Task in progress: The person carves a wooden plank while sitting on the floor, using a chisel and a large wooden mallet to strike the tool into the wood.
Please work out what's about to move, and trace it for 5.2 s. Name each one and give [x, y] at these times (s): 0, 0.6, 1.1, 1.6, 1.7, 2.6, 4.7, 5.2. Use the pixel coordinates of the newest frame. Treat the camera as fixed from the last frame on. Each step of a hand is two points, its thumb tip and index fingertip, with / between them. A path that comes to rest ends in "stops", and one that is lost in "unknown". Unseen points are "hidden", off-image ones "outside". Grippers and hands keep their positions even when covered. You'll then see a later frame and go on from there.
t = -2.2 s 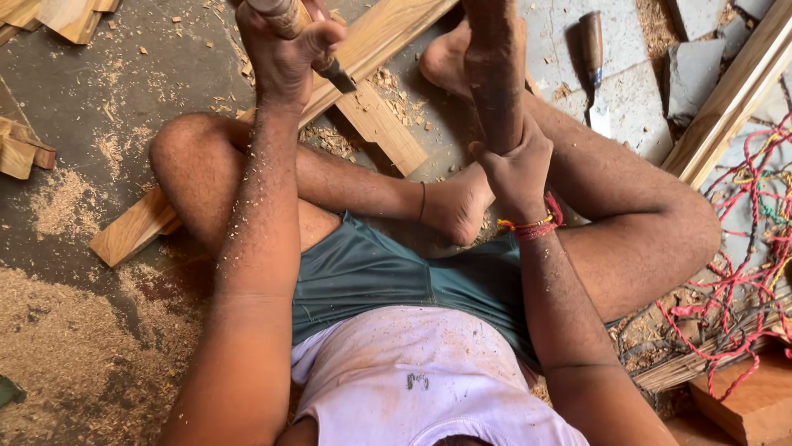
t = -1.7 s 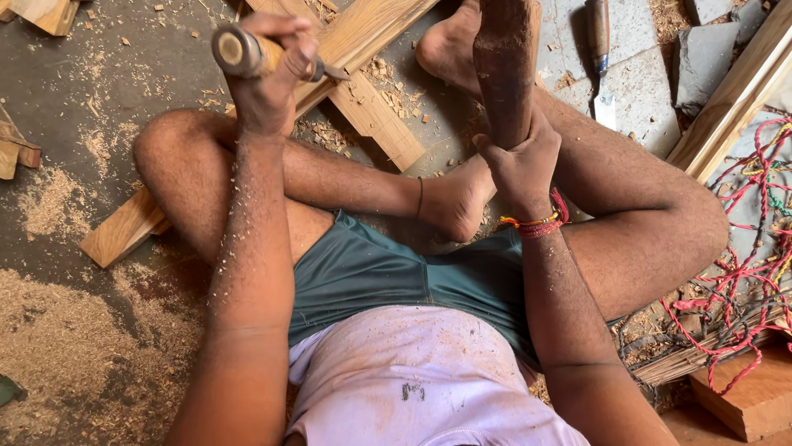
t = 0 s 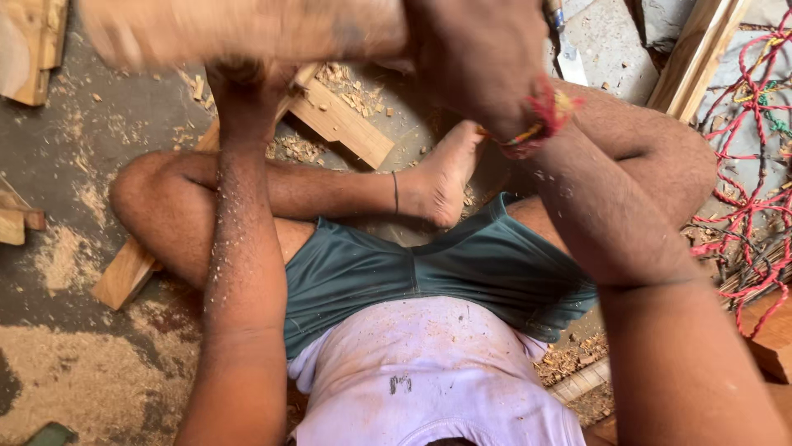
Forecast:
wooden-handled chisel with metal rings: [241, 71] [216, 55] [218, 76] [377, 64] [392, 55] [402, 57] hidden hidden
large wooden mallet: [309, 27] [398, 61] [449, 109] [447, 122] [447, 122] [447, 122] [437, 100] [454, 76]
long wooden plank with mortise slots: [297, 84] [297, 84] [297, 84] [297, 84] [309, 64] [325, 71] [218, 89] [218, 89]
left hand: [292, 56]/[254, 29] [242, 15]/[222, 9] [250, 50]/[226, 33] [350, 110]/[335, 32] [328, 115]/[305, 40] [289, 129]/[292, 104] unknown
right hand: [415, 39]/[420, 1] [451, 111]/[446, 46] [482, 138]/[491, 100] [416, 111]/[427, 104] [432, 101]/[443, 99] [443, 102]/[450, 102] [464, 140]/[471, 88] [476, 119]/[491, 84]

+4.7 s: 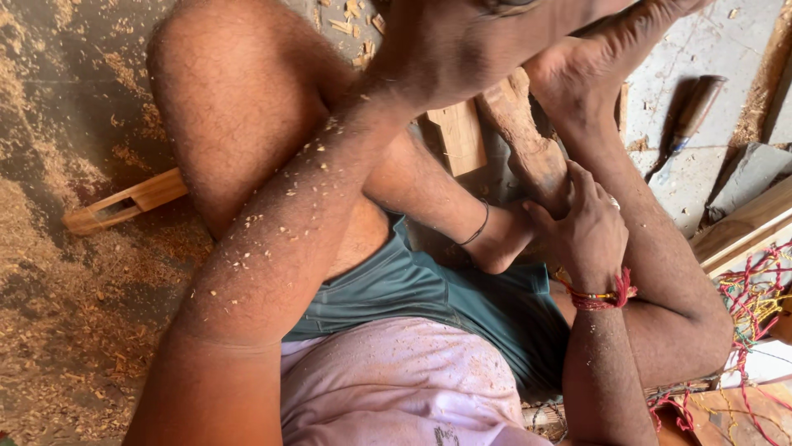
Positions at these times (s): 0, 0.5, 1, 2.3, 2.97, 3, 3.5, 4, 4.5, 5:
wooden-handled chisel with metal rings: hidden hidden outside [532, 21] outside outside outside outside [542, 14] outside
large wooden mallet: [535, 155] [584, 161] outside outside outside outside [741, 93] outside outside [740, 77]
right hand: [527, 209]/[568, 166] [571, 216]/[598, 186] [722, 183]/outside outside [726, 136]/outside [703, 141]/outside [646, 148]/[790, 86] [676, 139]/outside [768, 124]/outside outside

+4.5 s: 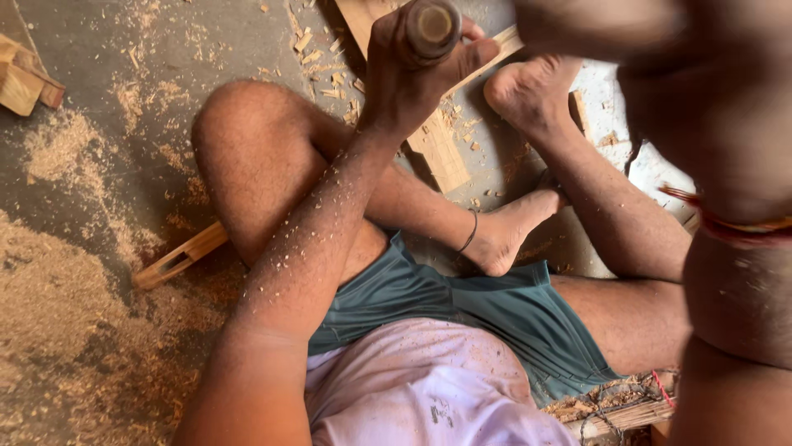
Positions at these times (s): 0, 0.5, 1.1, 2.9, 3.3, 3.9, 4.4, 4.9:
wooden-handled chisel with metal rings: [428, 33] [383, 27] [313, 18] [464, 127] [440, 100] [395, 50] [539, 42] [654, 66]
large wooden mallet: [643, 27] [520, 36] [552, 146] [525, 182] stops
long wooden plank with mortise slots: [464, 77] [464, 77] [464, 77] [464, 77] [464, 77] [464, 77] [411, 59] [417, 48]
left hand: [484, 55]/[468, 44] [487, 47]/[467, 23] [398, 2]/outside [476, 136]/[467, 106] unknown
right hand: [601, 66]/[611, 6] [626, 62]/[592, 19] [563, 189]/[581, 134] [506, 14]/[503, 15] [493, 46]/outside [447, 127]/[465, 79] [547, 111]/[548, 105] [640, 139]/[633, 135]

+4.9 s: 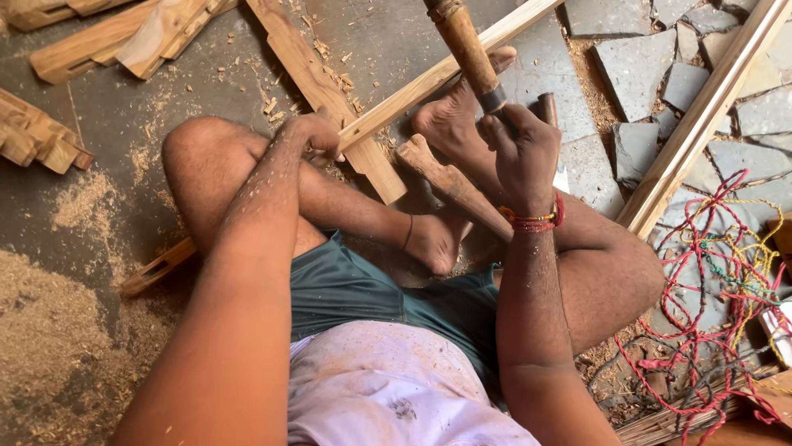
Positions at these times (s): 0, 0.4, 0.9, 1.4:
wooden-handled chisel with metal rings: [476, 68] [476, 71] [465, 68] [407, 108]
long wooden plank with mortise slots: [371, 121] [351, 97] [355, 103] [347, 119]
left hand: [338, 159]/[320, 121] [315, 126]/[293, 84] [314, 126]/[311, 86] [320, 143]/[315, 115]
right hand: [490, 116]/[488, 118] [493, 116]/[493, 116] [482, 113]/[484, 114] [436, 143]/[439, 134]

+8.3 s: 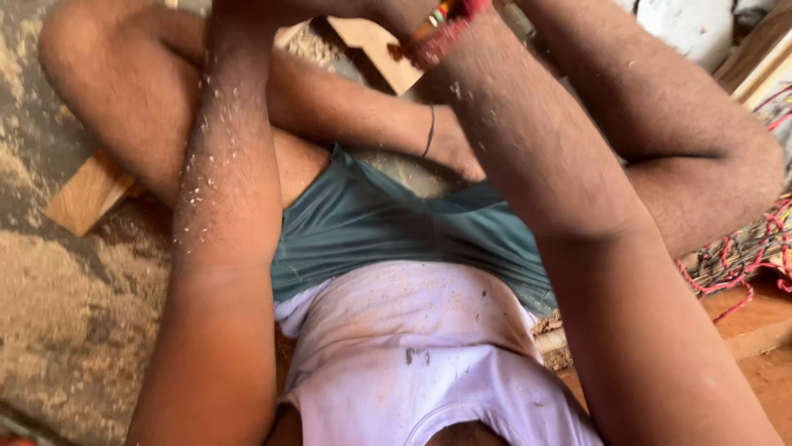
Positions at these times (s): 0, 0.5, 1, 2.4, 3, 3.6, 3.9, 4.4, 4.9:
wooden-handled chisel with metal rings: hidden hidden hidden hidden outside outside outside outside [530, 58]
long wooden plank with mortise slots: [93, 192] [93, 192] [93, 192] [93, 192] [93, 192] outside outside [287, 12] [283, 28]

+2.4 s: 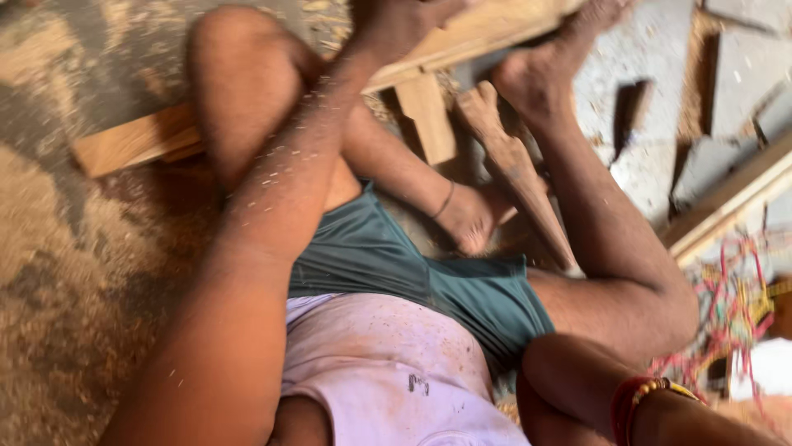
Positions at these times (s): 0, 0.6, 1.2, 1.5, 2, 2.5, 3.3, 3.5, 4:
wooden-handled chisel with metal rings: hidden [533, 35] [626, 30] [633, 39] [625, 38] [587, 122] [584, 126] [530, 74] outside
large wooden mallet: [520, 173] [520, 173] [520, 173] [520, 173] [520, 173] [520, 173] [520, 173] [520, 173] [497, 153]
long wooden plank with mortise slots: [415, 59] [415, 59] [465, 21] [438, 28] [394, 53] [384, 60] [416, 62] [401, 80] [401, 80]
left hand: [477, 19]/[431, 26] [545, 70]/[559, 30] [448, 46]/[467, 1] [403, 53]/[440, 18] [390, 71]/[432, 36] [412, 65]/[447, 42] [432, 72]/[450, 39] [495, 68]/[516, 16] [448, 25]/outside
right hand: [525, 50]/outside [527, 96]/[545, 90] [604, 85]/[612, 77] [609, 82]/[608, 77] [599, 99]/[600, 93] [560, 183]/[549, 180] [565, 194]/[536, 187] [521, 152]/[495, 149] [488, 189]/[519, 136]

